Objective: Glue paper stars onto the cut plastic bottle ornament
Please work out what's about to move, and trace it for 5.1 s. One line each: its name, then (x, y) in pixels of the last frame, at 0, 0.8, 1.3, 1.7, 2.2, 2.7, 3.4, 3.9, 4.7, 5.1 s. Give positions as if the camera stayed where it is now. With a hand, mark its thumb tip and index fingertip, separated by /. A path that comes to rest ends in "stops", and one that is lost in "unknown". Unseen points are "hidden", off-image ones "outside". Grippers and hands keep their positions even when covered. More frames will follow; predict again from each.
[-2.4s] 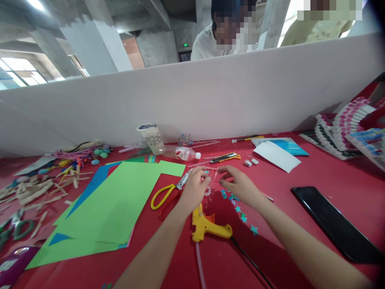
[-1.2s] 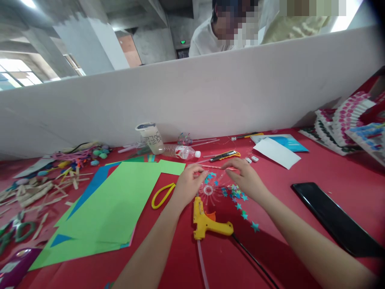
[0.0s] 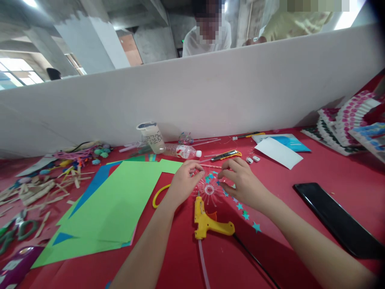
yellow hot glue gun: (206, 223) (206, 223) (203, 224) (241, 215) (266, 188) (262, 183) (229, 197) (260, 183) (264, 189) (264, 189)
clear cut plastic bottle ornament: (209, 188) (209, 188) (209, 188) (209, 188) (214, 179) (207, 179) (192, 194) (190, 192) (190, 195) (193, 195)
bunch of blue and green paper stars: (239, 206) (239, 206) (239, 206) (239, 206) (239, 206) (239, 206) (239, 206) (239, 206) (223, 222) (216, 229)
left hand: (203, 172)/(204, 173) (190, 178)/(188, 173) (196, 209)/(194, 213) (194, 200)/(189, 188) (214, 187)/(205, 170) (213, 185)/(206, 177) (200, 204)/(193, 188) (196, 205)/(189, 191) (197, 207)/(191, 192) (202, 204)/(196, 194)
right hand: (222, 181)/(219, 180) (228, 173)/(225, 175) (224, 233)/(212, 235) (262, 229)/(250, 214) (269, 197)/(269, 192) (279, 189)/(271, 184) (246, 197)/(237, 196) (259, 193)/(247, 181) (202, 231)/(194, 211) (226, 215)/(228, 195)

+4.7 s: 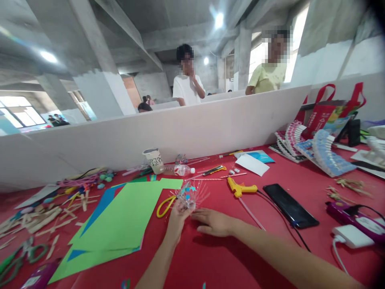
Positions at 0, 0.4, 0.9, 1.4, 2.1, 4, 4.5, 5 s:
yellow hot glue gun: (239, 189) (239, 189) (237, 187) (228, 199) (218, 203) (213, 195) stops
clear cut plastic bottle ornament: (188, 198) (191, 199) (184, 195) (187, 191) (193, 203) (197, 200) (198, 199) hidden
bunch of blue and green paper stars: (214, 214) (208, 223) (202, 233) stops
left hand: (193, 206)/(189, 198) (198, 206)/(193, 199) (190, 203)/(186, 195) (193, 197)/(187, 190) (196, 203)/(195, 199) (201, 201)/(194, 190) (201, 203)/(195, 189) unknown
right hand: (199, 226)/(192, 212) (216, 214)/(218, 200) (235, 193)/(236, 185) (236, 208)/(227, 199) (240, 212)/(227, 199) (215, 198)/(210, 194) (216, 201)/(215, 202) (223, 198)/(219, 197)

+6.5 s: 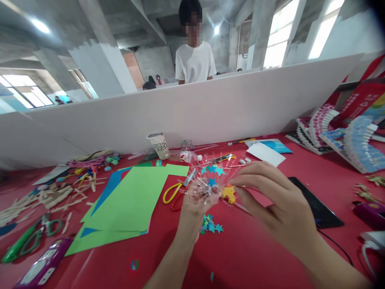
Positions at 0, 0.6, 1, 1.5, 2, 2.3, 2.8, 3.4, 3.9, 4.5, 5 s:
clear cut plastic bottle ornament: (211, 187) (213, 190) (214, 191) (212, 191) (206, 188) (207, 189) (208, 190) (210, 191) (209, 190) (206, 192) (199, 187)
left hand: (218, 194)/(208, 182) (219, 196)/(209, 181) (219, 197)/(210, 184) (215, 197)/(205, 181) (210, 192)/(201, 181) (211, 192)/(203, 182) (212, 193)/(203, 183) (210, 195)/(203, 184) (210, 194)/(203, 185) (210, 194)/(200, 184) (202, 192)/(194, 183)
right hand: (241, 189)/(232, 188) (240, 194)/(229, 190) (252, 203)/(243, 206) (236, 197)/(226, 188) (232, 196)/(220, 186) (229, 196)/(218, 191) (229, 199)/(220, 192) (231, 195)/(224, 194) (235, 202)/(229, 190) (243, 203)/(233, 201) (233, 185)/(231, 182)

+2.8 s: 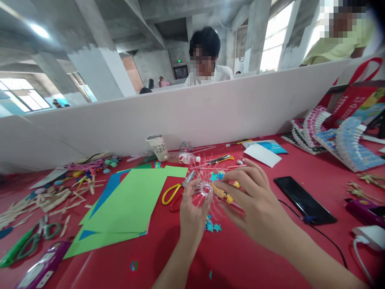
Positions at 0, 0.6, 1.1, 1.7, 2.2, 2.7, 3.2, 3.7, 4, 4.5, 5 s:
clear cut plastic bottle ornament: (206, 189) (207, 190) (206, 189) (203, 190) (198, 187) (195, 187) (187, 186) (199, 191) stops
left hand: (209, 192)/(201, 183) (208, 195)/(201, 183) (208, 194)/(201, 185) (207, 193)/(198, 184) (200, 192)/(193, 183) unknown
right hand: (225, 197)/(216, 190) (227, 193)/(220, 192) (230, 199)/(224, 188) (237, 199)/(228, 197) (229, 184)/(227, 181) (208, 187)/(206, 188) (223, 185)/(222, 184) (238, 191)/(231, 189) (218, 187)/(213, 183) (218, 187)/(209, 182) (221, 218)/(219, 222)

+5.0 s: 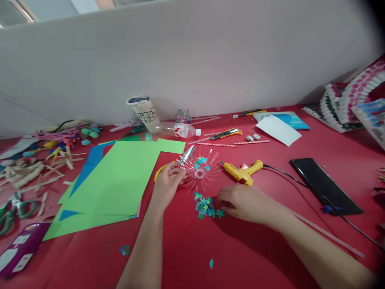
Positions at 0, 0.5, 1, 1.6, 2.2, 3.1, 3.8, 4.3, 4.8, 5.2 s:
left hand: (186, 168)/(181, 165) (181, 176)/(183, 170) (177, 171)/(178, 167) (179, 170)/(180, 167) (180, 170)/(181, 167) (181, 171)/(182, 168) (182, 172)/(183, 168) (194, 180)/(198, 177) (218, 192)/(214, 206) (226, 201)/(223, 203)
right hand: (225, 205)/(221, 209) (222, 214)/(222, 214) (224, 210)/(221, 211) (221, 206)/(212, 207) (214, 206)/(204, 205) (209, 205)/(208, 204) (212, 200)/(211, 200) (212, 199)/(213, 199) (226, 193)/(222, 194) (231, 200)/(226, 198)

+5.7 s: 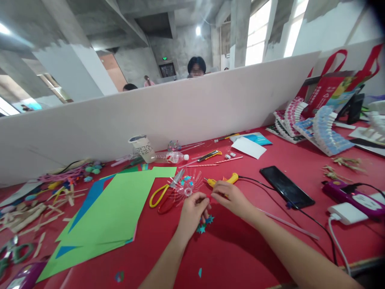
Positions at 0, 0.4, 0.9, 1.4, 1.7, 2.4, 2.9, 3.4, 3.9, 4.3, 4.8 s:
yellow hot glue gun: (224, 182) (222, 189) (225, 207) (231, 195) (227, 203) (226, 199) (225, 196) (223, 215) (225, 215) stops
red paper star: (210, 199) (212, 208) (192, 192) (196, 195) (209, 206) (208, 203) (208, 202) (189, 191) (193, 194) stops
left hand: (210, 200)/(209, 203) (211, 207)/(211, 211) (189, 194)/(189, 197) (193, 198)/(194, 200) (207, 209)/(209, 211) (206, 205)/(207, 213) (206, 203)/(205, 207) (187, 194)/(189, 195) (190, 197)/(193, 199) stops
right hand: (216, 191)/(215, 194) (228, 186)/(220, 185) (219, 207)/(214, 199) (217, 202)/(216, 198) (213, 206)/(213, 204) (215, 201)/(214, 201) (216, 202)/(215, 200) (213, 221)/(214, 215) (215, 218)/(221, 218) (216, 220)/(224, 219) (218, 221)/(225, 219)

